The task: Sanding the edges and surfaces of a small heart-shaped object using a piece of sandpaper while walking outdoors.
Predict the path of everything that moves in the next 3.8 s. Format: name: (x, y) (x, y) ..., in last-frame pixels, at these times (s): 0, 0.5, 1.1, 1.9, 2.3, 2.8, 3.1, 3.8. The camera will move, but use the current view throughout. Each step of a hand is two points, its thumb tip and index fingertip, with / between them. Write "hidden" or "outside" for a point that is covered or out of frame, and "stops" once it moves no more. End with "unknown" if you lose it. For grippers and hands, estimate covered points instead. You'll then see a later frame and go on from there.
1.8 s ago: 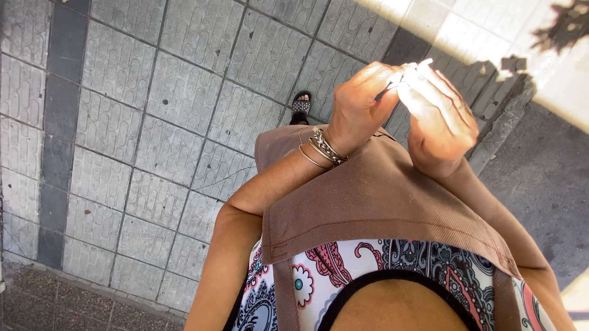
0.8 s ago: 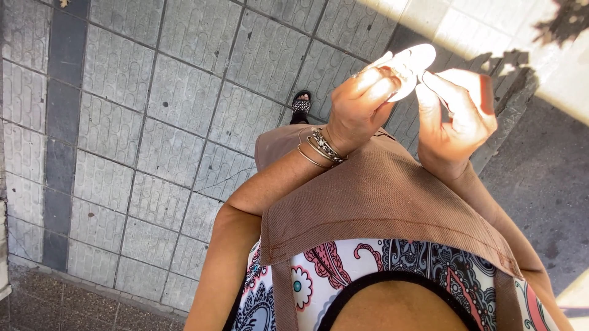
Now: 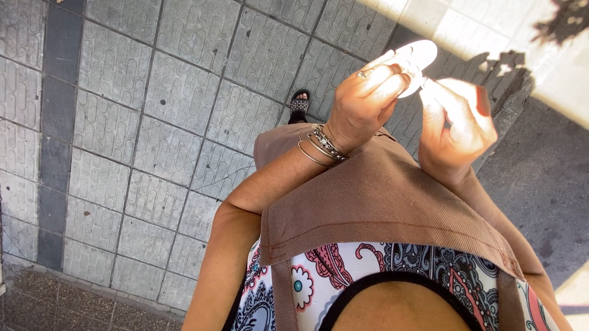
small pale heart-shaped piece: (412, 64) (417, 65) (420, 66) (418, 75) (423, 78) (425, 82) (430, 81) (430, 85)
small piece of sandpaper: (424, 83) (430, 78) (424, 85) (466, 63) (442, 69) (457, 66) stops
left hand: (398, 86)/(411, 78) (401, 87)/(413, 76) (403, 87)/(416, 78) (406, 90)/(420, 84) (409, 93)/(422, 83) (407, 92)/(422, 86) (423, 85)/(423, 66) (415, 76)/(428, 63)
right hand: (432, 85)/(429, 81) (440, 81)/(433, 78) (414, 97)/(421, 97) (462, 63)/(464, 70) (437, 69)/(436, 69) (466, 65)/(463, 60) (453, 64)/(450, 58) (461, 69)/(459, 60)

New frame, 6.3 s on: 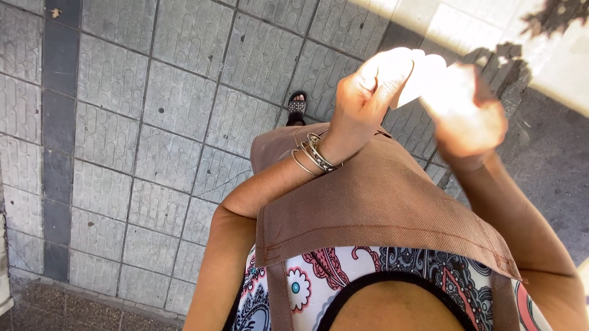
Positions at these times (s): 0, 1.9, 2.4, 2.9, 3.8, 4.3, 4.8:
small pale heart-shaped piece: (418, 78) (421, 77) (417, 80) (414, 89) (406, 64) (413, 69) (413, 80)
small piece of sandpaper: hidden (456, 83) (434, 101) (411, 120) (405, 96) (431, 90) hidden
left hand: (405, 71)/(416, 56) (407, 75)/(399, 92) (404, 80)/(399, 96) (404, 77)/(384, 101) (397, 64)/(399, 62) (402, 61)/(407, 50) (402, 67)/(407, 53)
right hand: (443, 104)/(429, 99) (433, 87)/(458, 74) (456, 98)/(445, 87) (430, 137)/(413, 128) (413, 112)/(402, 108) (438, 92)/(458, 80) (415, 118)/(416, 108)

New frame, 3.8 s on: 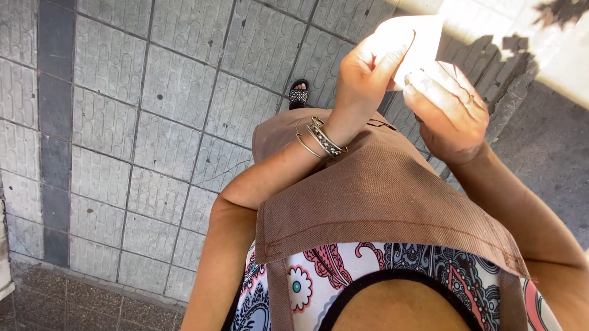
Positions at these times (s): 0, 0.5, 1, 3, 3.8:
small pale heart-shaped piece: (413, 47) (420, 53) (419, 64) (430, 66) hidden
small piece of sandpaper: (411, 81) (438, 75) hidden hidden (473, 158)
left hand: (404, 46)/(405, 45) (409, 44)/(414, 32) (408, 50)/(414, 36) (423, 52)/(436, 44) (576, 71)/(558, 65)
right hand: (419, 98)/(407, 94) (444, 78)/(467, 64) (420, 105)/(422, 95) (579, 79)/(574, 57) (473, 172)/(474, 161)

